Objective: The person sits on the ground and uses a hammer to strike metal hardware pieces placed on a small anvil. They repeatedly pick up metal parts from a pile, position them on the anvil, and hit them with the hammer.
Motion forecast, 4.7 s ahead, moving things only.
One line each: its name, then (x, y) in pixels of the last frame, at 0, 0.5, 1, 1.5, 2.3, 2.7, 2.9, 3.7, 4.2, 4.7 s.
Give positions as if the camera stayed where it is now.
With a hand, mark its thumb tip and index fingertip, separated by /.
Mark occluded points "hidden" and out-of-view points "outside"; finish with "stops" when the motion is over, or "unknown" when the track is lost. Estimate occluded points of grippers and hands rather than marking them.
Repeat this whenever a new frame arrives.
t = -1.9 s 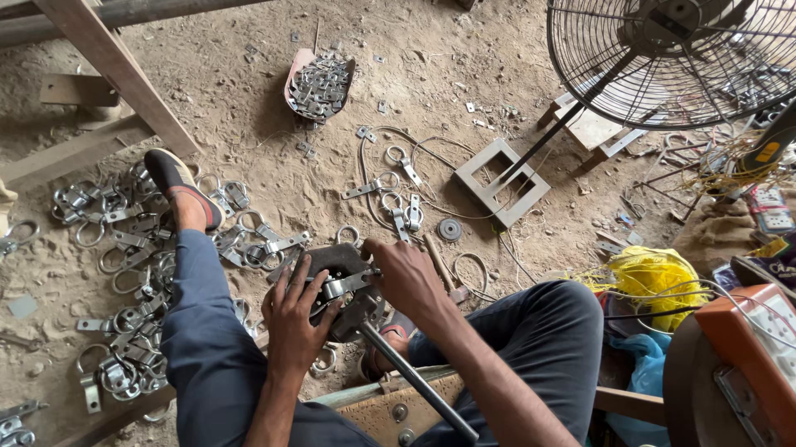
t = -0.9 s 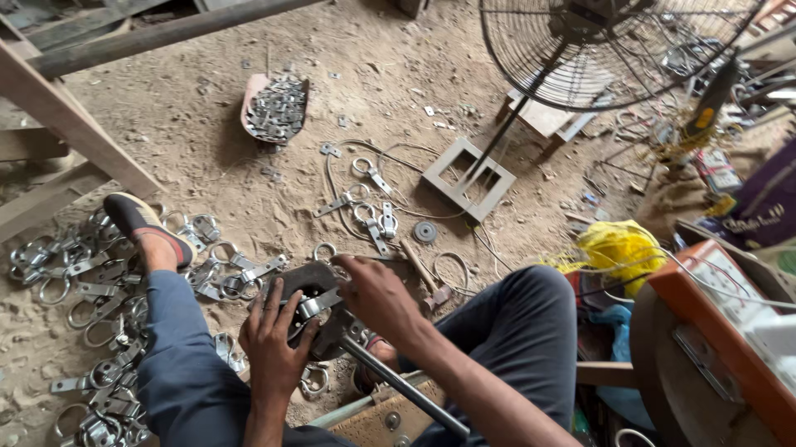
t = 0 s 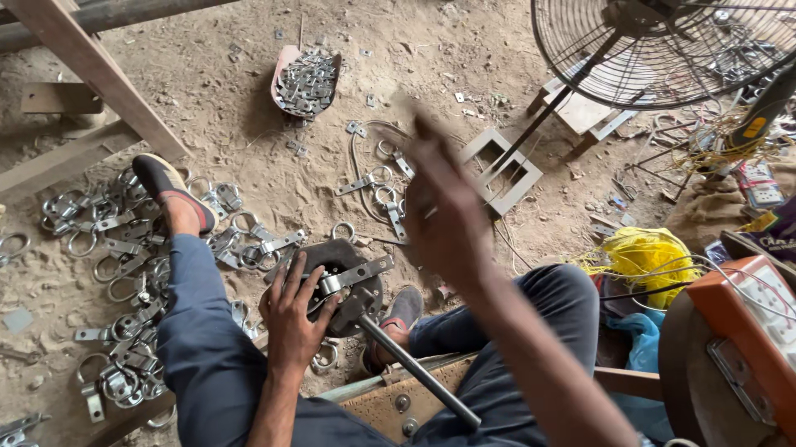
metal-handled sledge hammer: (399, 355) (399, 355) (399, 355) (399, 355) (399, 355) (399, 355) (399, 355) (399, 355) (425, 324) (406, 253)
dark steel punch: hidden hidden hidden hidden (390, 256) (367, 251) (364, 248) (350, 258) stops
steel strap with ring: (341, 281) (335, 279) (341, 280) (343, 278) (335, 278) (325, 282) (325, 283) (300, 292) stops
left hand: (339, 297)/(320, 270) (339, 298)/(321, 268) (337, 298)/(320, 269) (339, 297)/(321, 267) (334, 295)/(312, 269) (327, 297)/(303, 271) (327, 297)/(303, 270) (363, 265)/(357, 253) stops
right hand: (422, 178)/(393, 142) (351, 289)/(332, 283) (377, 273)/(375, 273) (360, 287)/(367, 296) (379, 263)/(380, 252) (359, 251)/(359, 241) (355, 254)/(357, 241) (388, 305)/(392, 282) (433, 343)/(432, 333) (412, 307)/(415, 289)

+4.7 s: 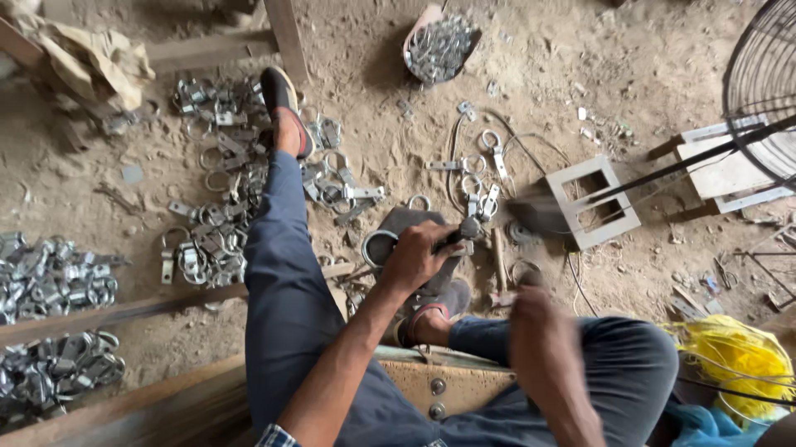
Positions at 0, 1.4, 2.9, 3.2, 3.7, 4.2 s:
metal-handled sledge hammer: (537, 255) (532, 308) (532, 342) (527, 342) stops
dark steel punch: (456, 236) (455, 252) (372, 190) (370, 208) (344, 227) (435, 288)
steel strap with ring: (391, 248) (404, 245) (414, 249) (424, 255) (428, 259) (416, 258)
left hand: (464, 246)/(462, 227) (461, 261)/(457, 239) (372, 183)/(394, 199) (367, 202)/(387, 212) (391, 238)/(370, 225) (447, 310)/(433, 287)
right hand: (526, 310)/(530, 294) (539, 332)/(523, 345) (542, 349)/(517, 360) (537, 350)/(513, 362) stops

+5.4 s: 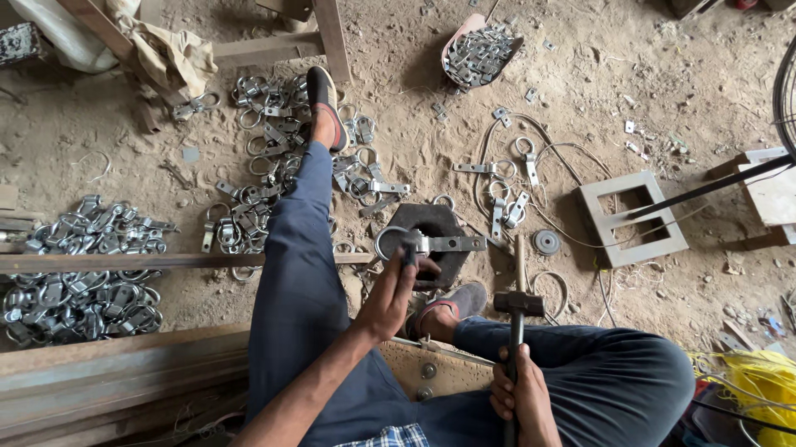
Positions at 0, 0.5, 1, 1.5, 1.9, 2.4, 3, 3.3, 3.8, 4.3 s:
metal-handled sledge hammer: (516, 338) (512, 339) (511, 336) (500, 325) (676, 346) (506, 339) (530, 333) (525, 332) (524, 316) (515, 256)
dark steel punch: (409, 248) (433, 236) (449, 235) (457, 247) (459, 247) (454, 246) (435, 226) (437, 220) (464, 233) (459, 237)
left hand: (412, 267)/(421, 271) (448, 243)/(449, 236) (460, 247)/(458, 238) (465, 251)/(463, 240) (465, 253)/(461, 238) (459, 251)/(455, 232) (452, 235)/(450, 226) (453, 230)/(450, 224) (468, 243)/(465, 226) (465, 248)/(464, 231)
right hand: (523, 345)/(500, 357) (521, 345)/(497, 357) (520, 342)/(494, 354) (504, 337)/(488, 354) (552, 306)/(543, 301) (521, 366)/(507, 361) (541, 344)/(513, 354) (536, 342)/(507, 354) (539, 333)/(519, 343) (527, 292)/(523, 310)

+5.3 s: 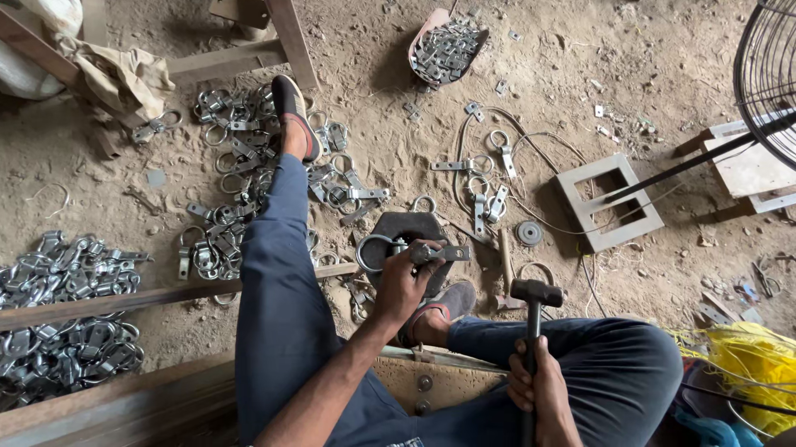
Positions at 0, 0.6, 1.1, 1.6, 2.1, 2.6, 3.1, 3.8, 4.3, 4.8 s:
metal-handled sledge hammer: (532, 329) (523, 324) (493, 290) (522, 350) (518, 346) (518, 348) (513, 347) stops
dark steel punch: (425, 253) (452, 260) (446, 253) (437, 265) (430, 413) (435, 401) (437, 400) (424, 399) stops
left hand: (443, 262)/(442, 249) (452, 265)/(457, 244) (451, 264)/(453, 244) (446, 283)/(440, 267) (416, 416)/(417, 402) (410, 393)/(411, 389) (423, 407)/(419, 392) (350, 264)/(368, 255) (370, 266)/(374, 252) (361, 244)/(364, 236)
right hand: (542, 336)/(518, 351) (515, 339)/(514, 352) (487, 324)/(503, 309) (531, 361)/(508, 371) (526, 350)/(505, 364) (525, 352)/(505, 366) (521, 349)/(500, 365) stops

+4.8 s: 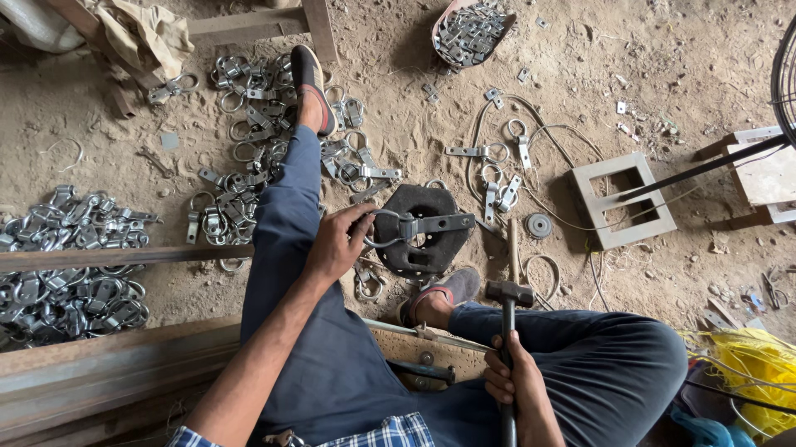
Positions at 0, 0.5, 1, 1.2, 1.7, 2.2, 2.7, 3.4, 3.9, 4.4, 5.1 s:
metal-handled sledge hammer: (509, 330) (506, 332) (506, 332) (507, 332) (511, 331) (516, 328) (530, 272) (516, 229) (514, 226) (504, 225) (507, 224)
dark steel punch: (423, 370) (423, 370) (423, 370) (423, 370) (437, 376) (444, 362) (488, 289) (471, 251) (468, 248) (461, 247) (461, 244)
left hand: (373, 216)/(376, 208) (375, 203)/(380, 205) (382, 206)/(380, 199) (378, 211)/(372, 199) (420, 380)/(430, 362) (432, 369)/(440, 350) (472, 291)/(478, 264) (448, 268)/(443, 237) (449, 262)/(445, 236) (448, 263)/(450, 242) (451, 259)/(453, 228)

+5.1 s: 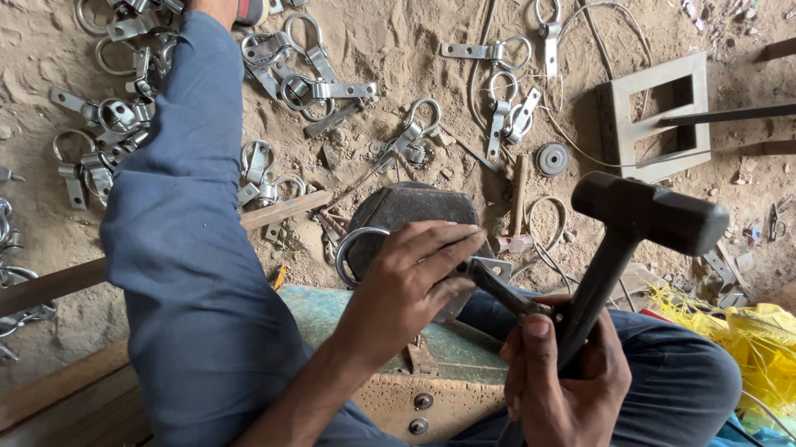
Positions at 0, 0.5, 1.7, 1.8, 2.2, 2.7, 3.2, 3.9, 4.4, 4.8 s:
metal-handled sledge hammer: (602, 276) (595, 275) (602, 275) (601, 275) (613, 279) (612, 282) (568, 285) (580, 369) outside (583, 385)
dark steel punch: (504, 293) (516, 305) (509, 299) (508, 299) (515, 299) (514, 299) (513, 306) (479, 265) (490, 259) (477, 255)
steel strap with ring: (417, 261) (413, 260) (420, 262) (421, 262) (420, 262) (424, 262) (441, 270) (408, 259) stops
left hand: (476, 296)/(485, 246) (491, 308)/(509, 278) (457, 291)/(477, 264) (463, 293)/(478, 262) (476, 299)/(487, 261) (483, 310)/(485, 249) (484, 307)/(507, 277) (471, 271)/(483, 240) (485, 268)/(495, 236) (478, 267)/(477, 242)
right hand: (539, 313)/(536, 305) (531, 314)/(531, 305) (537, 320)/(537, 317) (537, 318)/(537, 314) (557, 319)/(549, 312) (548, 327)/(548, 317) (512, 320)/(529, 301) (570, 409)/(563, 385) (629, 436)/(629, 409) (559, 433)/(574, 427)

